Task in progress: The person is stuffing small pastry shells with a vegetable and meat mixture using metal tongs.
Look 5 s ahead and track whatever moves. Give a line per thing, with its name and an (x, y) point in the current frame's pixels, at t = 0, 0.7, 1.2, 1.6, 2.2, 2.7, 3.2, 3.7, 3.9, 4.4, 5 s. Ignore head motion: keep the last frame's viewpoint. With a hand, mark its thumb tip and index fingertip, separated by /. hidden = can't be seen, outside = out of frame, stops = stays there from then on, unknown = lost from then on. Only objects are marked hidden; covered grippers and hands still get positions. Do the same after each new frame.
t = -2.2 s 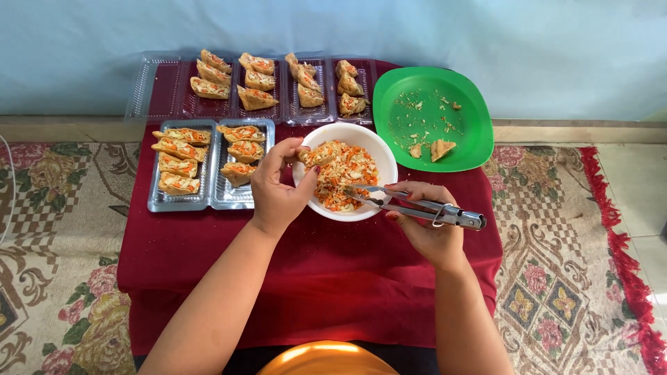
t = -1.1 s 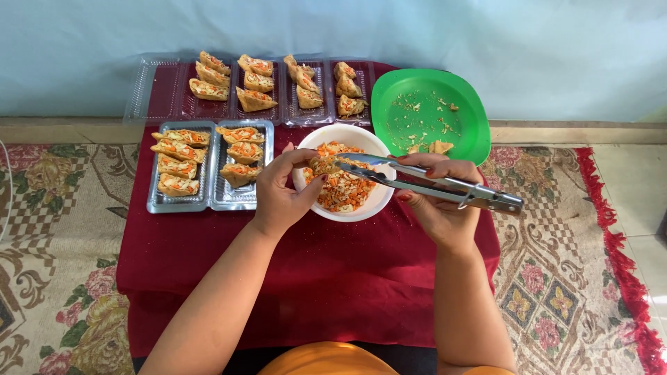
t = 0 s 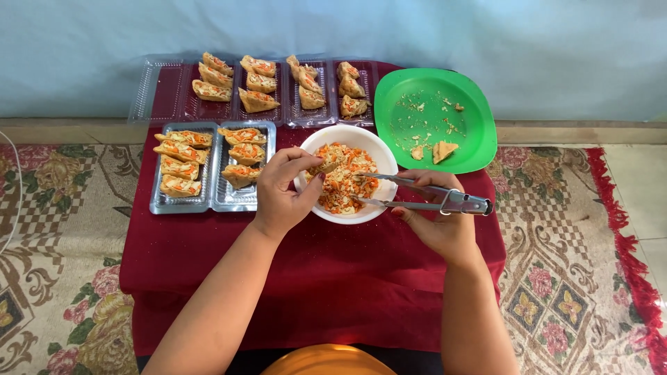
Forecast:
metal tongs: (425, 196) (430, 195) (437, 198) (437, 202) (436, 205) (419, 195) (398, 202) (433, 202) (452, 191) (429, 177) (433, 163)
left hand: (319, 172)/(322, 160) (317, 171)/(321, 161) (317, 172)/(318, 154) (320, 171)/(316, 152) (321, 167)/(315, 164) (318, 168)/(316, 164) (315, 168)/(306, 151) (317, 169)/(307, 154) (321, 171)/(309, 154) (319, 174)/(312, 156) (316, 173)/(315, 157)
right hand: (396, 209)/(424, 184) (394, 205)/(428, 183) (400, 208)/(436, 188) (404, 211)/(442, 192) (402, 217)/(440, 193) (390, 203)/(420, 184) (367, 206)/(383, 194) (397, 205)/(426, 197) (419, 195)/(457, 187) (401, 182)/(432, 166) (406, 173)/(435, 150)

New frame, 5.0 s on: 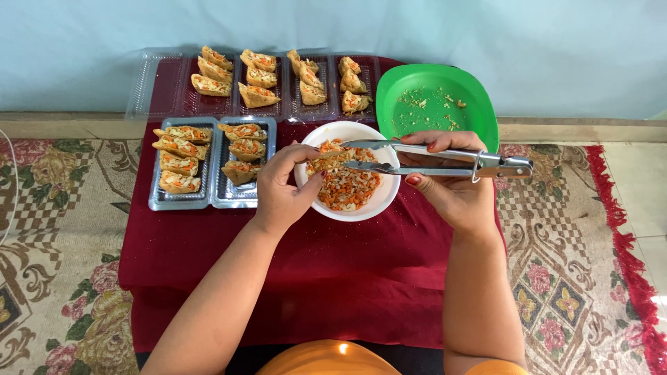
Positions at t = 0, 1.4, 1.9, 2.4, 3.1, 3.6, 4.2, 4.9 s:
metal tongs: (438, 160) (435, 154) (436, 157) (440, 154) (455, 138) (416, 152) (401, 155) (426, 140)
stuffed pastry shell: (328, 160) (329, 162) (331, 161) (332, 159) (332, 160) (324, 153) (327, 155) (319, 142)
left hand: (318, 170)/(318, 154) (319, 172)/(320, 156) (321, 174)/(321, 155) (323, 175)/(320, 152) (323, 172)/(318, 154) (318, 165)/(305, 147) (323, 166)/(310, 148) (318, 158)/(301, 136)
right hand: (411, 171)/(440, 147) (406, 167)/(434, 139) (406, 169)/(435, 141) (412, 167)/(443, 141) (441, 148)/(469, 122) (407, 160)/(426, 134) (381, 170)/(398, 137) (400, 165)/(415, 128)

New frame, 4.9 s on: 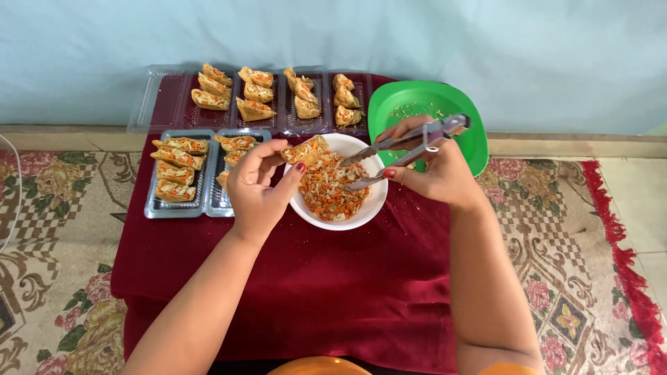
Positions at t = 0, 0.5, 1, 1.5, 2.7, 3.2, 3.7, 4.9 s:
metal tongs: (406, 149) (359, 158) (362, 153) (378, 144) (388, 153) (398, 133) (396, 136) (410, 125)
stuffed pastry shell: (305, 151) (307, 121) (309, 128) (311, 128) (312, 129) (311, 129) (311, 129) (323, 143)
left hand: (304, 167)/(287, 144) (304, 137)/(291, 114) (304, 141)/(294, 122) (306, 139)/(296, 120) (306, 140)/(296, 121) (306, 141)/(296, 121) (306, 141)/(296, 121) (316, 155)/(312, 135)
right hand: (383, 173)/(396, 137) (350, 185)/(338, 155) (350, 185)/(344, 157) (357, 167)/(359, 139) (376, 180)/(372, 155) (375, 166)/(383, 129) (372, 157)/(382, 130) (386, 142)/(409, 116)

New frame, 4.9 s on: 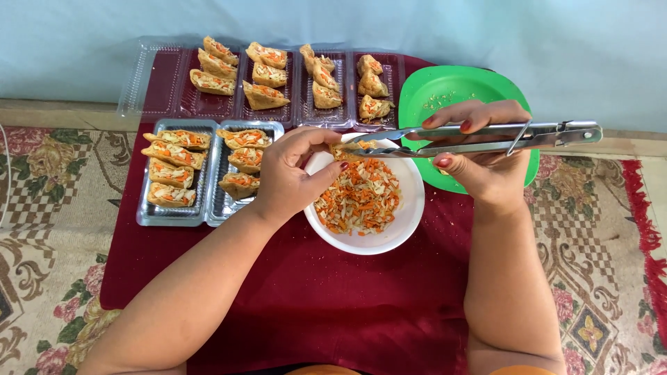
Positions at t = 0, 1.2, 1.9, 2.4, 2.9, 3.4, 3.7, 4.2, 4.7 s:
metal tongs: (474, 140) (477, 132) (490, 137) (488, 139) (501, 136) (490, 142) (498, 145) (485, 140) (500, 144)
right hand: (438, 160)/(473, 128) (449, 151)/(481, 117) (462, 157)/(492, 122) (452, 157)/(493, 127) (473, 161)/(502, 123) (460, 164)/(489, 136) (468, 169)/(496, 142) (449, 159)/(486, 136) (464, 168)/(498, 145)

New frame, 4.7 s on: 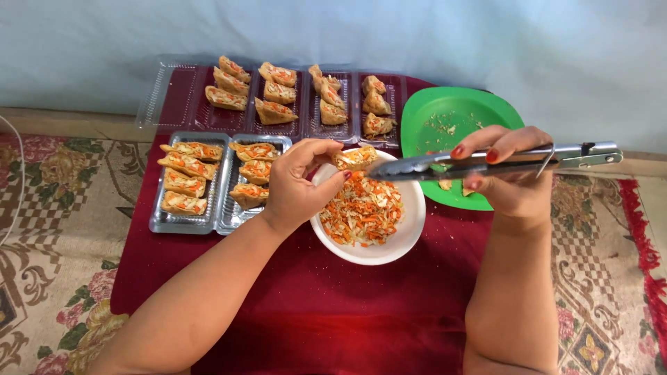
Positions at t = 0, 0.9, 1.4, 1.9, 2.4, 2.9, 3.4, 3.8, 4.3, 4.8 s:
metal tongs: (496, 162) (427, 180) (428, 181) (442, 171) (410, 198) (465, 183) (424, 191) (425, 193) (437, 195) (372, 221)
right hand: (463, 184)/(494, 163) (415, 205)/(413, 175) (413, 208)/(410, 176) (424, 197)/(430, 169) (388, 226)/(392, 206) (441, 214)/(440, 183) (409, 203)/(387, 199) (409, 212)/(391, 199) (415, 212)/(393, 199) (364, 237)/(351, 233)

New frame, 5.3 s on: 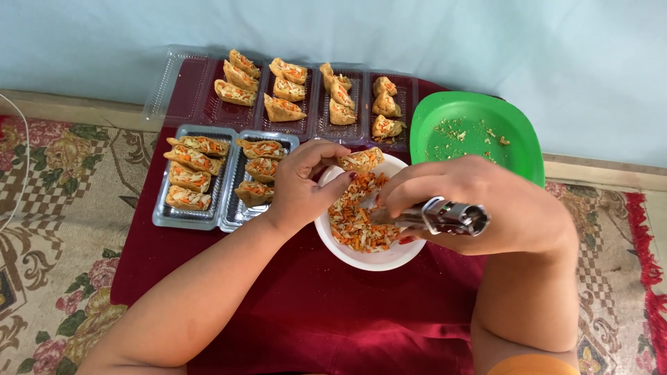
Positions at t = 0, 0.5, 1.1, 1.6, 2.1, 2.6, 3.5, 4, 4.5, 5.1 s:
metal tongs: (425, 217) (413, 208) (423, 211) (510, 170) (489, 162) (522, 161) (387, 214) (405, 213) (388, 246) (435, 202)
right hand: (409, 230)/(390, 218) (399, 219)/(380, 208) (416, 214)/(391, 214) (461, 184)/(474, 175) (452, 165)/(457, 169) (463, 180)/(490, 169) (398, 227)/(361, 213) (392, 224)/(374, 211) (370, 251)/(363, 252) (413, 226)/(406, 194)

